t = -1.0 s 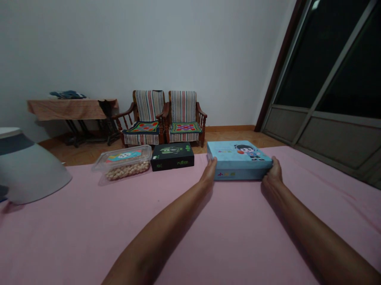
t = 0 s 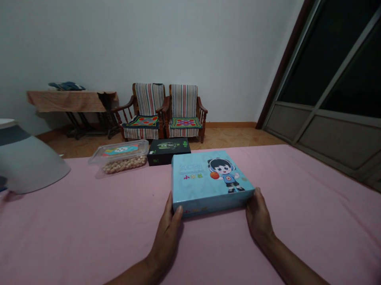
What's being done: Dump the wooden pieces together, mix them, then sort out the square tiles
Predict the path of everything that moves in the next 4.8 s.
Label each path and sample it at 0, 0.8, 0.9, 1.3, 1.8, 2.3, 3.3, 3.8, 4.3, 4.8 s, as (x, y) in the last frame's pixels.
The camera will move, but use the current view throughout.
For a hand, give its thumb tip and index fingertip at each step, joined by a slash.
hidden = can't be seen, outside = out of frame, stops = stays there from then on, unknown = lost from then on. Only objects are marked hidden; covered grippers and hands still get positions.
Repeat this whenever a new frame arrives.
light blue cardboard box with hinged lid: (210, 184) (215, 188) (216, 188) (219, 191) (247, 217) (272, 231) (229, 200) (227, 199) stops
left hand: (180, 207)/(175, 190) (185, 206)/(182, 190) (184, 204)/(183, 190) (181, 189)/(188, 182) (199, 214)/(200, 198) (185, 198)/(193, 186) (189, 172)/(189, 174) unknown
right hand: (257, 188)/(244, 183) (252, 188)/(241, 180) (253, 187)/(241, 179) (251, 180)/(237, 175) unknown

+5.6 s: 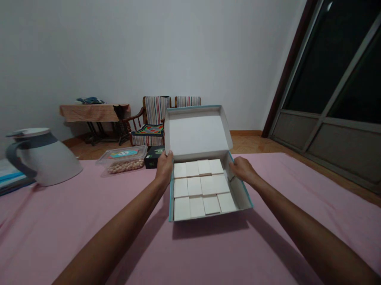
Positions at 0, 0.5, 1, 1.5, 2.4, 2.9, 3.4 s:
light blue cardboard box with hinged lid: (205, 180) (209, 152) (210, 151) (212, 151) stops
pile of pale wooden tiles: (201, 189) (205, 163) (206, 163) (207, 162) (199, 207) (200, 208) (204, 208)
left hand: (173, 148)/(175, 147) (183, 131)/(184, 129) (182, 128)/(183, 127) (179, 131)/(176, 140) (177, 132)/(168, 149) (171, 134)/(176, 139) (165, 139)/(173, 145)
right hand: (231, 165)/(232, 171) (234, 151)/(233, 154) (233, 154)/(233, 154) (236, 148)/(242, 137) (214, 209)/(214, 186) (203, 217)/(203, 195) (234, 169)/(235, 176)

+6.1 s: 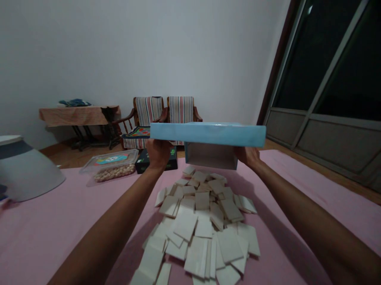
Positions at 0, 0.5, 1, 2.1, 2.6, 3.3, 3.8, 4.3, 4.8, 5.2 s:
light blue cardboard box with hinged lid: (210, 148) (223, 142) (210, 154) (203, 164) stops
pile of pale wooden tiles: (200, 223) (200, 223) (200, 223) (200, 223) (200, 223) (200, 223) (202, 234) (192, 238) (184, 242) (181, 245)
left hand: (164, 133)/(171, 144) (197, 156)/(196, 162) (201, 180)/(199, 180) (170, 190)/(171, 193) (183, 170)/(183, 170) (186, 172)/(186, 174) (190, 199)/(193, 187) (169, 236)/(183, 207) (141, 219)/(147, 194) (147, 222)/(147, 195)
right hand: (236, 150)/(237, 152) (238, 151)/(238, 154) (228, 153)/(228, 154) (218, 152)/(218, 150) (218, 127)/(223, 130) (222, 140)/(221, 146) (221, 190)/(220, 180) (194, 204)/(195, 185) (157, 208)/(161, 189) (175, 179)/(170, 176)

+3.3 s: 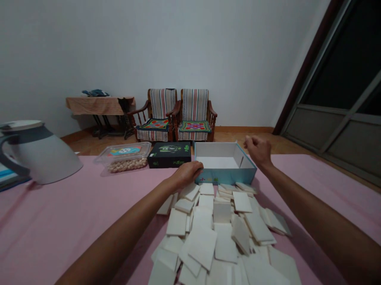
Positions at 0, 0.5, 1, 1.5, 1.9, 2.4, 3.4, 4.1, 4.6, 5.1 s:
pile of pale wooden tiles: (218, 234) (218, 246) (208, 249) (197, 251) (196, 259) (194, 240) (174, 230) (191, 234) (184, 227) (186, 231)
left hand: (202, 171)/(201, 173) (210, 207)/(212, 192) (183, 245)/(200, 214) (152, 220)/(159, 193) (159, 227)/(160, 195) outside (166, 231)/(178, 220) outside/(227, 260) outside outside
right hand: (248, 138)/(245, 145) (244, 198)/(241, 184) (213, 212)/(213, 189) (170, 211)/(174, 188) (193, 183)/(187, 177) outside/(272, 240) (222, 221)/(217, 198) (279, 212)/(276, 196) (303, 197)/(320, 196) (307, 191)/(324, 190)

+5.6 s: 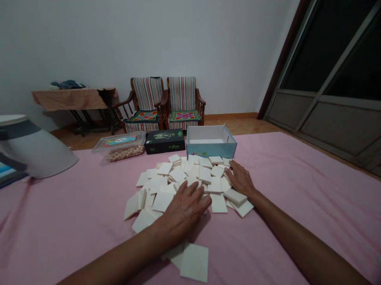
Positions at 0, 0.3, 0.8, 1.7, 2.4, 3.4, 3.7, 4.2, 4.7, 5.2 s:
pile of pale wooden tiles: (186, 197) (187, 199) (184, 202) (186, 203) (176, 199) (176, 203) (175, 204) (175, 205) (171, 205) (167, 204)
left hand: (202, 208)/(206, 203) (167, 183)/(175, 180) (208, 185)/(209, 165) (164, 181)/(169, 173) (215, 174)/(211, 165) (165, 180)/(167, 179) (192, 220)/(197, 198) (153, 197)/(162, 184) (136, 201)/(139, 182) (123, 195)/(124, 185)
right hand: (225, 170)/(227, 162) (227, 169)/(228, 162) (224, 173)/(221, 164) (223, 177)/(219, 171) (224, 176)/(219, 169) (224, 176)/(220, 170) (224, 177)/(220, 170) (224, 177)/(221, 171) (218, 199)/(212, 171) (191, 185)/(184, 172)

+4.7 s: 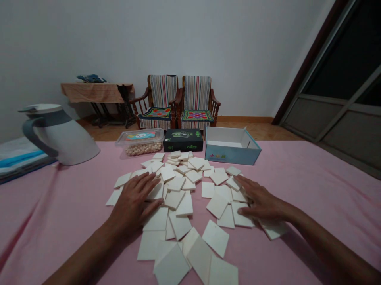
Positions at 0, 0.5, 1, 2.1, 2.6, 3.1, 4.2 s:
pile of pale wooden tiles: (189, 206) (187, 205) (191, 208) (181, 208) (188, 207) (188, 201) (189, 204)
clear plastic container of wooden beads: (142, 142) (142, 142) (142, 142) (142, 142) (142, 142) (142, 142) (132, 155)
left hand: (158, 198)/(161, 179) (146, 190)/(146, 180) (148, 191)/(151, 181) (157, 200)/(158, 196) (160, 207)/(160, 207) (149, 185)/(152, 180) (131, 164)/(129, 163)
right hand: (240, 207)/(234, 176) (214, 188)/(206, 174) (154, 205)/(156, 184) (198, 187)/(196, 177) (185, 190)/(184, 184) stops

